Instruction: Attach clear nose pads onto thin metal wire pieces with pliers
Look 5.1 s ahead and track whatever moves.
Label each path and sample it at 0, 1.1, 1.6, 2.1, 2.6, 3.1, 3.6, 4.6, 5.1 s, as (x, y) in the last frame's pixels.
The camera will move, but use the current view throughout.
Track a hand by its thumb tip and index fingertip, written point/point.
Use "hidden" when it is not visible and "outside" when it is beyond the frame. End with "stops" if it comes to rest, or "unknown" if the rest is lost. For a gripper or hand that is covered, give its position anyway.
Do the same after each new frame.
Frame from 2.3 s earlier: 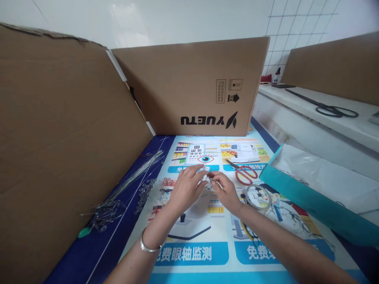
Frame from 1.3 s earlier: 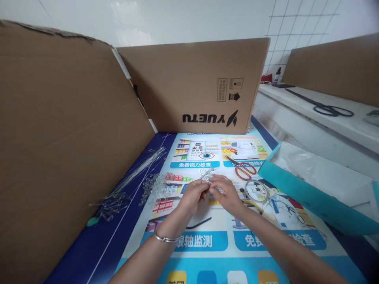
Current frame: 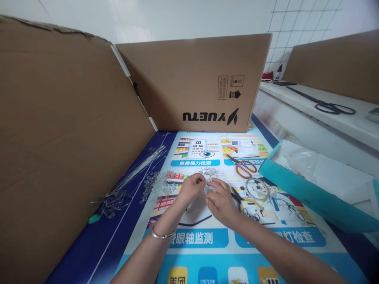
wire cluster with clear pieces: (208, 176) (208, 172) (210, 178) (212, 179) (210, 176) (208, 174) (210, 173) (201, 171) (205, 173)
left hand: (206, 183)/(206, 183) (207, 179)/(206, 179) (210, 182)/(208, 187) (209, 187)/(206, 185) (207, 187)/(206, 191) (205, 183)/(206, 184) (211, 183)/(212, 185) (200, 182)/(199, 184) (200, 183)/(204, 181)
right hand: (210, 199)/(207, 200) (207, 185)/(204, 187) (205, 201)/(203, 200) (206, 205)/(203, 205) (213, 195)/(211, 193) (214, 193)/(211, 190) (216, 188)/(212, 185) (206, 187)/(202, 187) (207, 185)/(206, 186)

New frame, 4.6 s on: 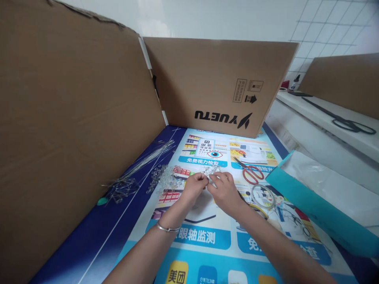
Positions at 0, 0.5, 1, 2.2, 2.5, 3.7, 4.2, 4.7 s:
wire cluster with clear pieces: (210, 171) (213, 173) (215, 174) (219, 177) stops
left hand: (208, 181)/(206, 184) (207, 182)/(211, 181) (210, 178)/(213, 178) (216, 183)/(218, 184) stops
right hand: (213, 187)/(209, 187) (214, 186)/(213, 186) (216, 181)/(216, 184) (220, 182)/(220, 185) (221, 183)/(220, 187) (221, 183)/(220, 183) stops

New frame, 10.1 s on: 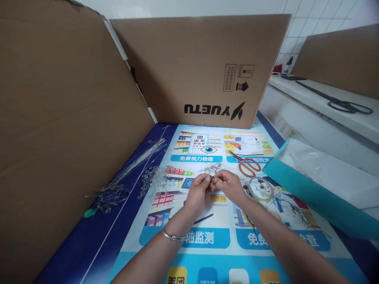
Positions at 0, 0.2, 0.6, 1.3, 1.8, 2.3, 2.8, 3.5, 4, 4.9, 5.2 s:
wire cluster with clear pieces: (212, 170) (212, 171) (212, 171) (211, 170) (211, 172) (207, 169) (210, 169) (209, 169) (213, 175) (214, 181) (215, 183)
left hand: (211, 177)/(212, 181) (211, 178)/(213, 181) (213, 179)/(213, 181) (212, 179)/(209, 179) (212, 178)/(213, 185) (212, 180)/(210, 182) (205, 185)/(205, 183) (202, 181)/(208, 174) (203, 178)/(210, 176) (211, 179)/(212, 179) (213, 183)/(213, 184)
right hand: (217, 179)/(215, 180) (217, 179)/(215, 180) (214, 180)/(213, 180) (215, 179)/(213, 179) (216, 179)/(214, 179) (209, 190)/(206, 196) (208, 195)/(207, 195) (213, 188)/(211, 189) (217, 176)/(215, 178) stops

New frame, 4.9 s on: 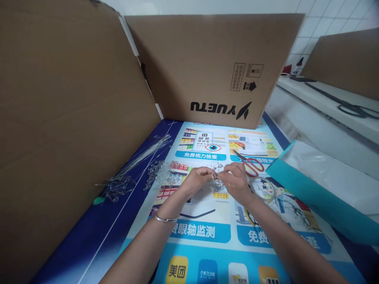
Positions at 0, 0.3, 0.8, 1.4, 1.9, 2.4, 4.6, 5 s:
wire cluster with clear pieces: (217, 178) (218, 180) (216, 175) (215, 172) (215, 171) (219, 172) (217, 176) (219, 172)

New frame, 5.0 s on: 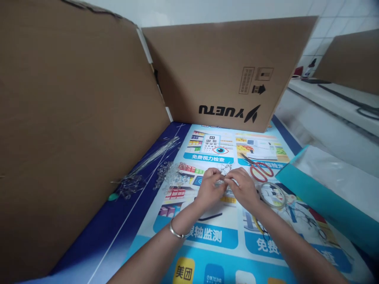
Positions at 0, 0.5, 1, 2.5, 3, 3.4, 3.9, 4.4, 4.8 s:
wire cluster with clear pieces: (226, 175) (225, 174) (225, 178) (216, 185) (216, 186) (215, 185) (216, 184) (213, 182) (211, 183)
tangle of bent wire scraps: (130, 185) (130, 185) (130, 185) (103, 201) hidden hidden hidden hidden hidden
left hand: (225, 183)/(228, 182) (226, 181)/(228, 175) (224, 181)/(227, 180) (102, 221)/(95, 220) unknown

